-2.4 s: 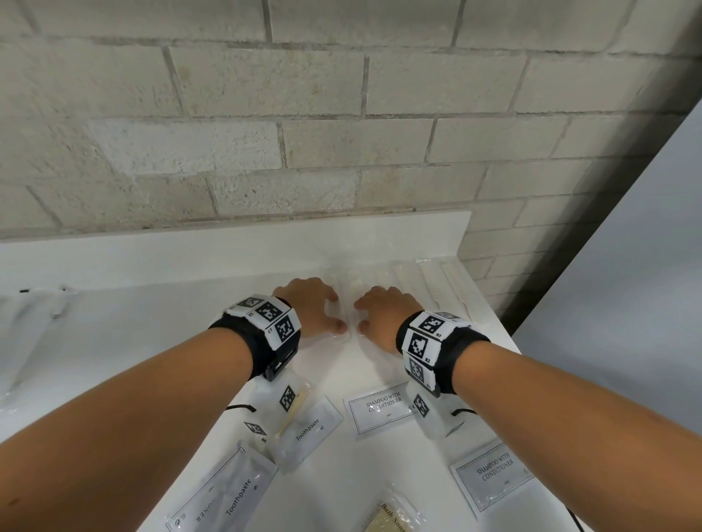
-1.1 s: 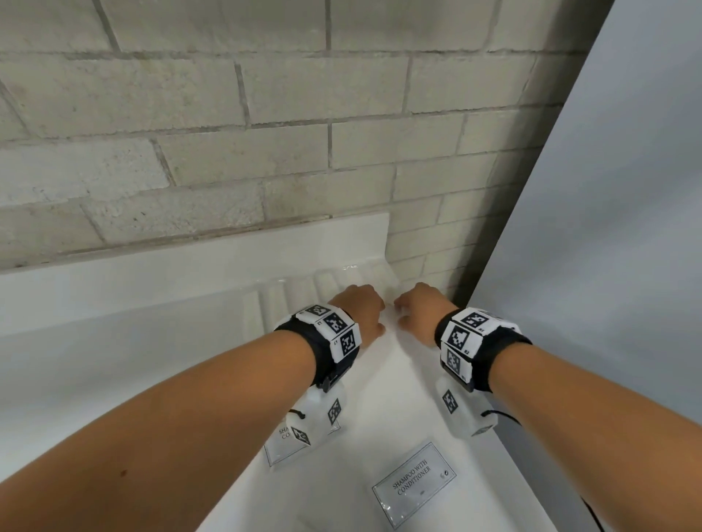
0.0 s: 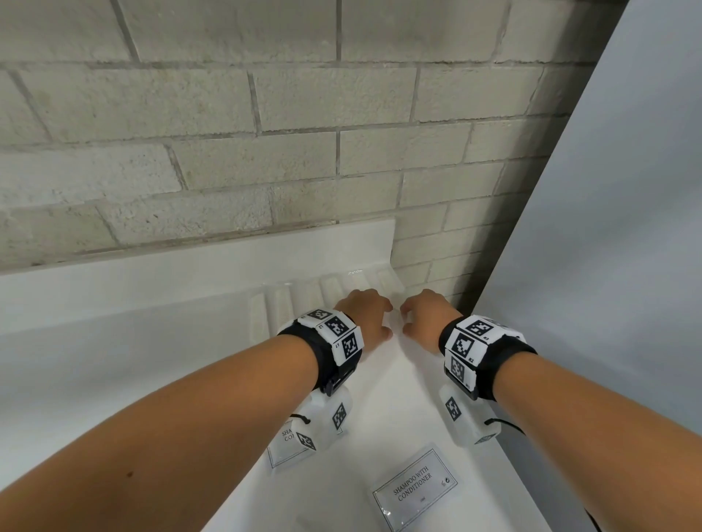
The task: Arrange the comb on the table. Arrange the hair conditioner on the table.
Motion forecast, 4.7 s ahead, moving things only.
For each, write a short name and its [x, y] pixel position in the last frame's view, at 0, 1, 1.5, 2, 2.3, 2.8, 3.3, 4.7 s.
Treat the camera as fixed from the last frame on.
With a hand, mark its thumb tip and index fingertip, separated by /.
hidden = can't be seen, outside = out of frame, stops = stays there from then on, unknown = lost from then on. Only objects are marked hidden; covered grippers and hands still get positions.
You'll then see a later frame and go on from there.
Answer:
comb in clear wrapper: [308, 296] [308, 296] [336, 312] [336, 314] [334, 312] [333, 312] [312, 315] [312, 315]
white conditioner sachets: [287, 444] [287, 444] [287, 444] [287, 444] [287, 444] [287, 444] [287, 444] outside
white conditioner sachets: [415, 488] [415, 488] [415, 488] [415, 488] [415, 488] [415, 488] [415, 488] outside
left hand: [390, 329]/[389, 303] [331, 311]/[334, 294] [329, 334]/[323, 315] [331, 332]/[325, 314] [330, 331]/[324, 312] [327, 328]/[322, 305] [323, 400]/[316, 362] outside
right hand: [410, 320]/[406, 315] [365, 308]/[357, 293] [354, 323]/[345, 313] [352, 325]/[342, 310] [351, 324]/[338, 308] [350, 324]/[338, 308] [364, 412]/[355, 377] outside

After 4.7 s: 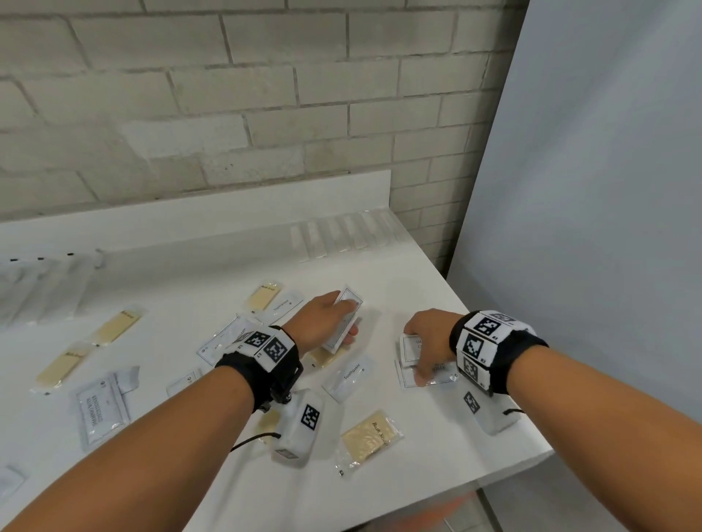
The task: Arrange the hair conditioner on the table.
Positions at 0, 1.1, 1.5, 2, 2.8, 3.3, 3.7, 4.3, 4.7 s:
white conditioner sachets: [343, 318] [189, 336] [166, 341] [148, 331] [209, 315] [161, 338] [156, 327] [138, 319] [143, 323]
white conditioner sachets: [410, 350] [218, 284] [216, 301] [232, 290] [259, 320] [195, 364] [189, 314] [168, 278] [175, 290]
left hand: [353, 299]/[356, 311] [198, 307]/[222, 313] [144, 346]/[186, 339] [149, 307]/[172, 314] [210, 346]/[199, 325] [156, 349]/[138, 352] [150, 338]/[153, 351] [144, 315]/[160, 301] [143, 320]/[157, 314]
right hand: [416, 379]/[409, 350] [189, 317]/[215, 285] [181, 328]/[208, 310] [206, 311]/[219, 292] [233, 346]/[253, 312] [172, 401]/[187, 344] [171, 341]/[176, 325] [133, 300]/[153, 289] [125, 290]/[168, 287]

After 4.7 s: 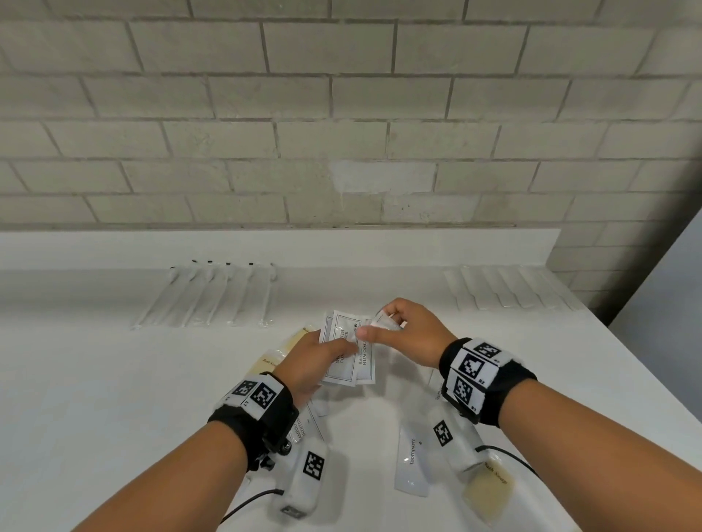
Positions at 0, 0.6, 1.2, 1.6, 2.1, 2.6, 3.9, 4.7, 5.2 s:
white conditioner sachets: [346, 349] [344, 348] [335, 345] [346, 340] [341, 337] [324, 339] [230, 382] [286, 359] [319, 338]
white conditioner sachets: [383, 325] [378, 342] [380, 349] [388, 340] [389, 332] [365, 340] [296, 410] [332, 378] [388, 362]
left hand: [355, 348]/[362, 344] [364, 347]/[353, 344] [347, 344]/[355, 351] [362, 353]/[358, 355] [360, 349]/[362, 346] [357, 354]/[356, 338] [256, 403]/[246, 385] [315, 377]/[314, 363] [344, 353]/[340, 346]
right hand: [358, 320]/[376, 320] [383, 326]/[383, 327] [390, 327]/[379, 331] [395, 318]/[388, 320] [379, 324]/[385, 316] [351, 336]/[369, 317] [277, 462]/[310, 410] [315, 420]/[337, 379] [395, 332]/[403, 347]

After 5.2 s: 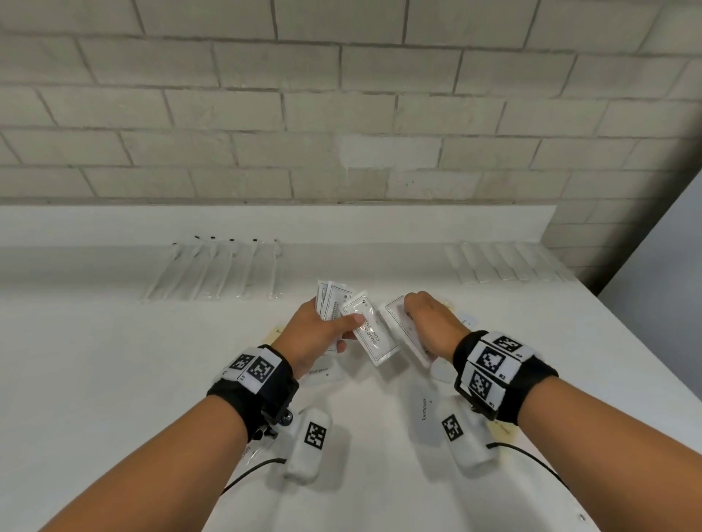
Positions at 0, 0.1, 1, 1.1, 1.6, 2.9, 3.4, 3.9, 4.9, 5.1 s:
white conditioner sachets: [335, 307] [338, 306] [332, 314] [336, 315] [338, 302] [353, 285] [396, 266] [384, 254] hidden hidden
white conditioner sachets: [404, 327] [407, 322] [383, 304] [388, 302] [394, 308] [386, 301] [455, 255] [419, 246] [422, 245] [425, 247]
left hand: [360, 320]/[355, 314] [362, 316]/[358, 313] [356, 322]/[358, 319] [358, 338]/[359, 326] [359, 316]/[361, 315] [376, 294]/[377, 295] [398, 254]/[403, 262] [389, 246]/[379, 256] [412, 248]/[409, 247] [418, 254]/[414, 255]
right hand: [410, 299]/[419, 312] [409, 295]/[420, 305] [380, 289]/[382, 289] [386, 288]/[387, 287] [389, 295]/[389, 295] [379, 327]/[384, 302] [448, 233]/[463, 247] [427, 241]/[427, 244] [424, 269]/[429, 265] [428, 269]/[432, 262]

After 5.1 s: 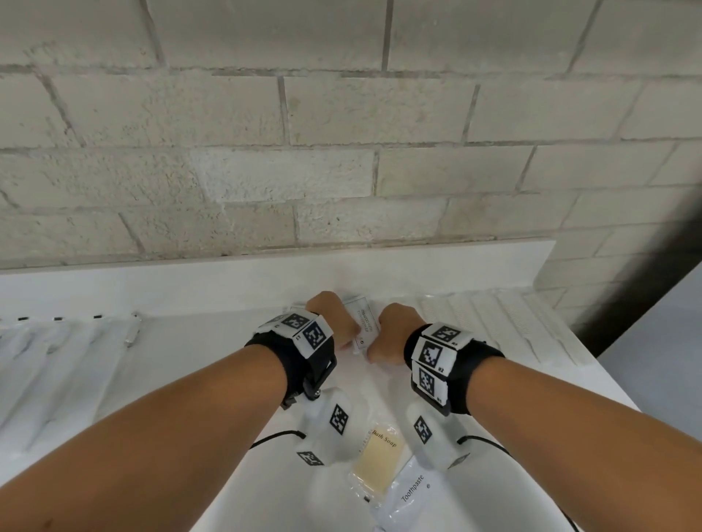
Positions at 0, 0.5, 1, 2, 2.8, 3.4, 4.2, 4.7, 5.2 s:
white conditioner sachets: hidden hidden hidden [297, 332] [312, 324] [318, 321] stops
white conditioner sachets: [363, 320] [366, 317] [365, 316] [365, 306] stops
left hand: [355, 328]/[346, 334] [358, 323]/[360, 325] [354, 321]/[359, 324] [289, 314]/[275, 333] [305, 329]/[309, 327] [310, 326]/[309, 323] [314, 325]/[309, 321] [312, 329]/[313, 324] [311, 328]/[313, 326]
right hand: [368, 357]/[376, 343] [368, 352]/[375, 331] [365, 344]/[372, 324] [303, 362]/[315, 336] [320, 342]/[320, 339] [321, 336]/[329, 322] [320, 338]/[326, 328] [322, 341]/[327, 331] [325, 343]/[330, 336]

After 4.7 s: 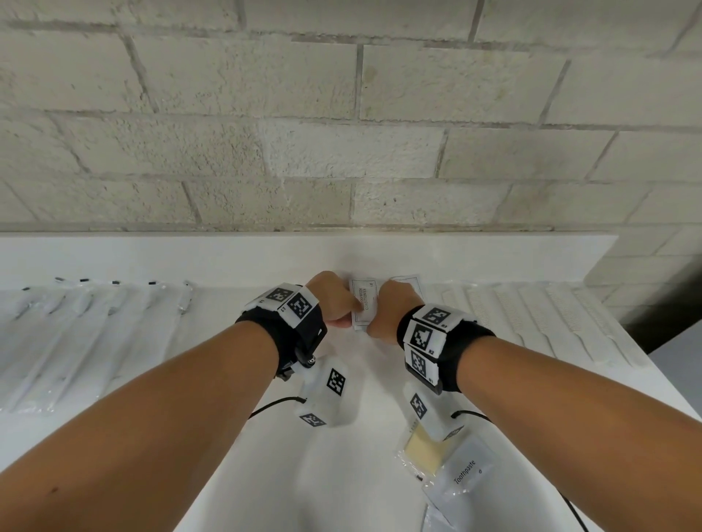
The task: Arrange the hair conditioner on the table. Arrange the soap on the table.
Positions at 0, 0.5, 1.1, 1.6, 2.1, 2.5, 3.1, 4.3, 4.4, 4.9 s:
wrapped yellow soap bar: [427, 449] [427, 449] [410, 475] [392, 503] outside outside outside hidden hidden hidden
wrapped yellow soap bar: hidden hidden hidden [245, 480] [40, 530] outside outside outside outside outside
left hand: [358, 309]/[359, 305] [358, 308]/[359, 307] [214, 441]/[223, 386] [244, 504]/[248, 482] outside/[64, 518] outside outside outside outside outside
right hand: [370, 322]/[377, 312] [373, 324]/[378, 318] [429, 446]/[430, 393] [395, 517]/[401, 490] outside outside outside outside outside outside

